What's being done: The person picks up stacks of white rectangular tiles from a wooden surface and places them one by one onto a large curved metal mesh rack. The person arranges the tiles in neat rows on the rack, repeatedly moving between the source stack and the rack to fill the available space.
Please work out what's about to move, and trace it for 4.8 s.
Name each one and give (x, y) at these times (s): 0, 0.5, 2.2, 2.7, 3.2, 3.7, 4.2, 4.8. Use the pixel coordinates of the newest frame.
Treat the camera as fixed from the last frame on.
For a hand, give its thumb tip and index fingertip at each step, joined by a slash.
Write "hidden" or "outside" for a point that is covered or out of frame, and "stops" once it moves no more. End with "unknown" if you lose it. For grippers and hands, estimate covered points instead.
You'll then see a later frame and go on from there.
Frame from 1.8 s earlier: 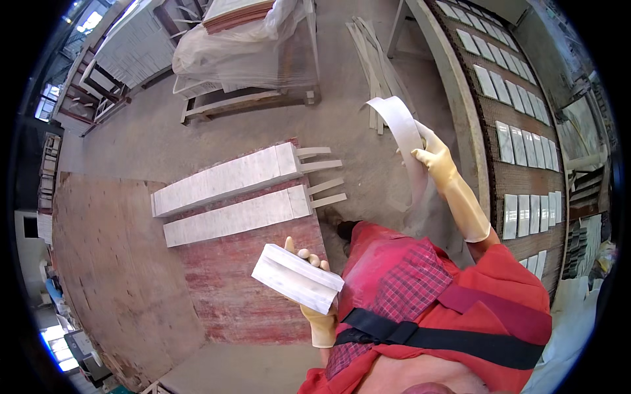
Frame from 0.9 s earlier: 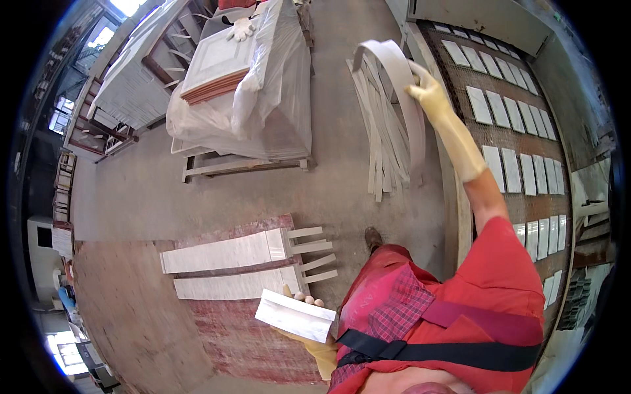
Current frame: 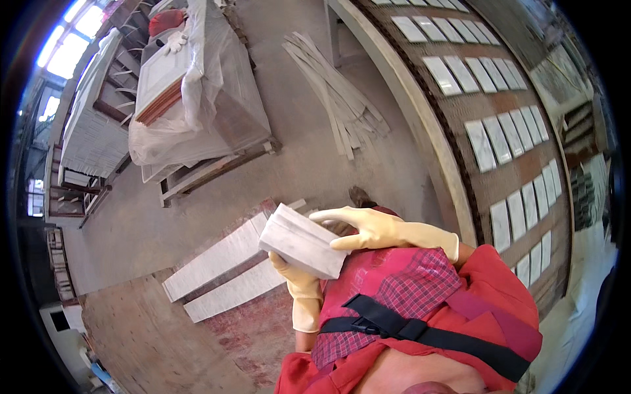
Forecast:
stack of white marble tiles: (304, 241) (340, 299) (477, 299) (473, 305) (470, 307) (468, 308) (468, 308) (479, 305)
white marble tile: hidden hidden (487, 329) (490, 323) (492, 319) (505, 308) (504, 306) (509, 311)
left hand: (263, 253)/(287, 214) (304, 306)/(324, 269) (489, 292)/(476, 281) (484, 297)/(474, 289) (480, 303)/(469, 291) (475, 303)/(467, 295) (476, 301)/(467, 295) (489, 303)/(478, 289)
right hand: (334, 248)/(314, 216) (346, 314)/(347, 279) (485, 331)/(487, 318) (489, 324)/(493, 310) (479, 326)/(496, 308) (495, 316)/(510, 295) stops

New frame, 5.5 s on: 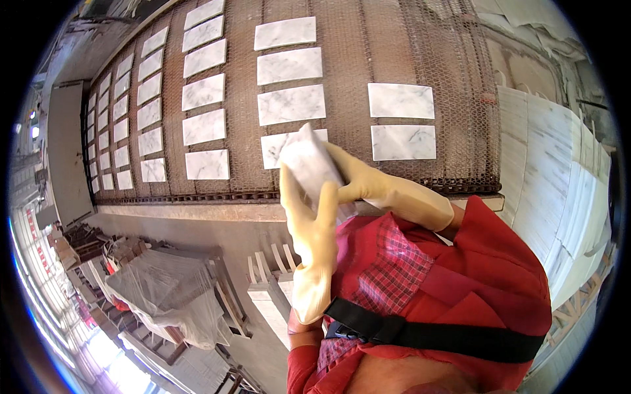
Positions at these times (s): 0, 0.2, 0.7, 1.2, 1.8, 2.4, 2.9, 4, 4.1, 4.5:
stack of white marble tiles: (315, 169) (327, 164) (326, 169) (316, 208) (310, 213) (318, 216) (322, 214) (316, 145) (323, 141) (292, 21)
white marble tile: hidden hidden (354, 156) (395, 56) (388, 61) stops
white marble tile: hidden hidden (357, 155) (396, 57) (391, 64) (383, 30) stops
white marble tile: hidden hidden (359, 152) (397, 51) (392, 60) (385, 26) (383, 22) outside stops
left hand: (329, 183)/(286, 160) (339, 176)/(302, 144) (317, 173)/(310, 153) (301, 211)/(301, 190) (292, 218)/(298, 199) (302, 223)/(305, 204) (303, 219)/(310, 201) (336, 147)/(307, 145) (338, 148)/(310, 138) (299, 233)/(292, 222)
right hand: (322, 206)/(305, 145) (336, 194)/(316, 133) (364, 187)/(333, 128) (410, 88)/(379, 33) (410, 80)/(375, 37) (399, 43)/(370, 7) (398, 37)/(370, 2) (335, 188)/(318, 131) (340, 178)/(318, 127) (312, 45)/(295, 5)

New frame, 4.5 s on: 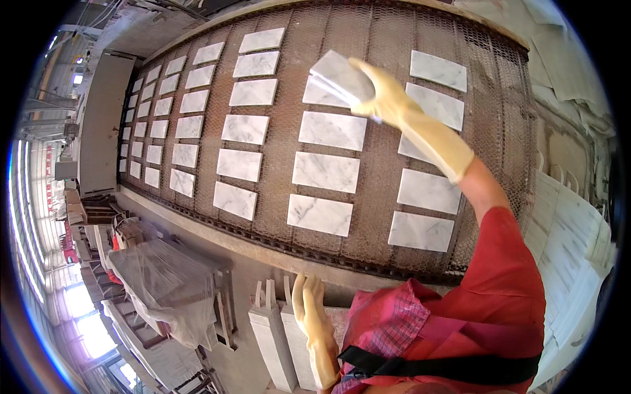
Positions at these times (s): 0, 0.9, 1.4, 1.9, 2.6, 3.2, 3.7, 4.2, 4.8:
white marble tile: (340, 86) (323, 61) stops
white marble tile: (344, 76) (341, 32) (326, 32) stops
left hand: (305, 289)/(301, 275) (315, 301)/(313, 292) (321, 297)/(319, 289) (324, 302)/(324, 293) (329, 309)/(329, 297) (315, 319)/(316, 311) (287, 326)/(297, 317) (279, 319)/(289, 313) (278, 315)/(284, 310)
right hand: (357, 114)/(349, 64) (356, 46)/(339, 20) (354, 63)/(344, 40) (360, 71)/(351, 51) (359, 104)/(346, 83) (293, 304)/(278, 288) (264, 312)/(262, 299) (263, 314)/(259, 302) (267, 309)/(266, 297)

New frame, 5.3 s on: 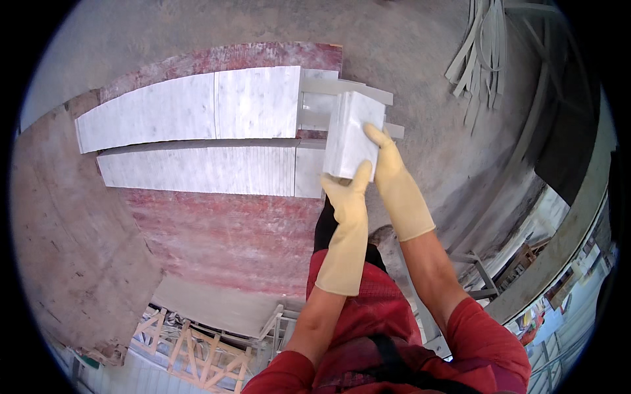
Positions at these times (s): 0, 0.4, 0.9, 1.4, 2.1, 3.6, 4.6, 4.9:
stack of white marble tiles: (355, 135) (420, 276) (458, 371) (472, 385) (479, 371) (473, 364) (460, 377) (461, 375)
white marble tile: hidden hidden hidden hidden (480, 367) (510, 326) stops
white marble tile: hidden hidden hidden hidden hidden hidden (458, 374) (449, 365)
left hand: (365, 165)/(335, 160) (364, 259)/(389, 221) (421, 354)/(449, 312) (466, 382)/(474, 350) (487, 359)/(486, 344) (477, 359)/(477, 346) (470, 373)/(469, 351) (472, 375)/(472, 353)
right hand: (365, 127)/(361, 116) (434, 260)/(409, 224) (462, 387)/(493, 347) outside/(500, 377) (468, 376)/(492, 361) (482, 359)/(495, 348) (449, 381)/(469, 361) (435, 367)/(456, 360)

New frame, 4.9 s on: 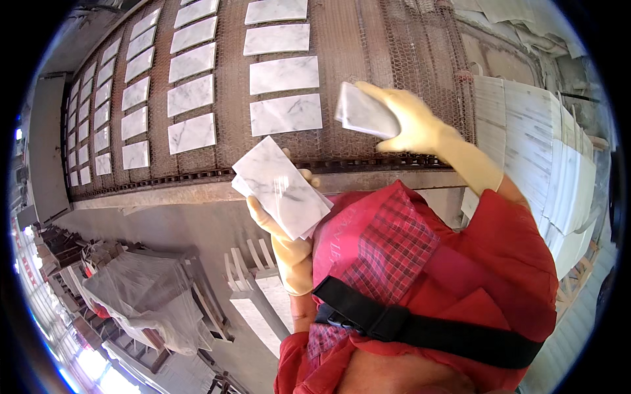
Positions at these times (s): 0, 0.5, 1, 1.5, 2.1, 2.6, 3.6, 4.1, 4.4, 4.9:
stack of white marble tiles: (282, 188) (285, 191) (294, 194) (300, 192) (315, 165) (317, 162) (332, 165) (334, 164) (333, 163) (332, 178)
white marble tile: (369, 113) (393, 119) stops
white marble tile: (372, 109) (396, 119) (391, 91) (389, 75) stops
white marble tile: hidden hidden hidden hidden hidden hidden (380, 40) (377, 17) stops
left hand: (243, 200)/(267, 151) (247, 204)/(269, 155) (251, 207)/(290, 159) (264, 204)/(290, 158) (327, 165)/(291, 141) (325, 154)/(293, 141) (324, 158)/(316, 139) (328, 156)/(317, 139) (327, 159)/(314, 137) (323, 173)/(313, 149)
right hand: (384, 147)/(359, 88) (409, 132)/(380, 97) (400, 115)/(381, 71) (390, 94)/(375, 56) (333, 196)/(319, 129) (341, 189)/(316, 125) (395, 56)/(369, 22) (392, 28)/(367, 2) (382, 28)/outside (313, 94)/(298, 71)

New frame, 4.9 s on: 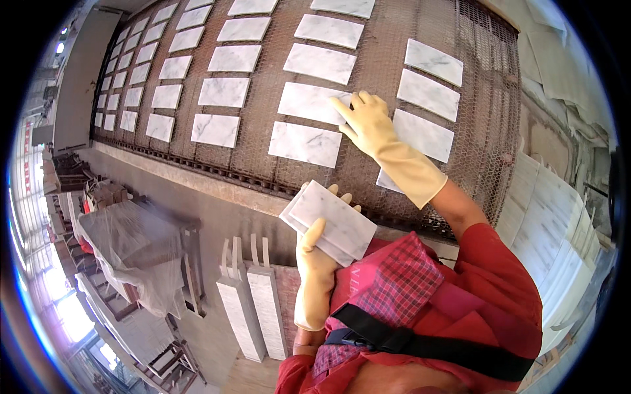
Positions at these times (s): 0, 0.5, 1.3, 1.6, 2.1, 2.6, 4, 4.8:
stack of white marble tiles: (328, 223) (331, 229) (292, 212) (313, 182) (385, 153) (429, 26) hidden hidden
white marble tile: hidden hidden hidden hidden (390, 156) (434, 25) stops
white marble tile: hidden hidden hidden hidden (411, 151) (440, 24) (439, 5) hidden
left hand: (319, 220)/(321, 186) (322, 231)/(324, 194) (289, 208)/(268, 185) (332, 172)/(282, 151) (353, 152)/(317, 128) (303, 230)/(296, 214) (324, 219)/(328, 200) (262, 281)/(262, 267)
right hand: (342, 126)/(333, 99) (333, 129)/(328, 104) (318, 241)/(290, 178) (327, 228)/(305, 161) (390, 180)/(360, 120) (438, 46)/(428, 5) (465, 83)/(464, 62) (296, 220)/(273, 205)

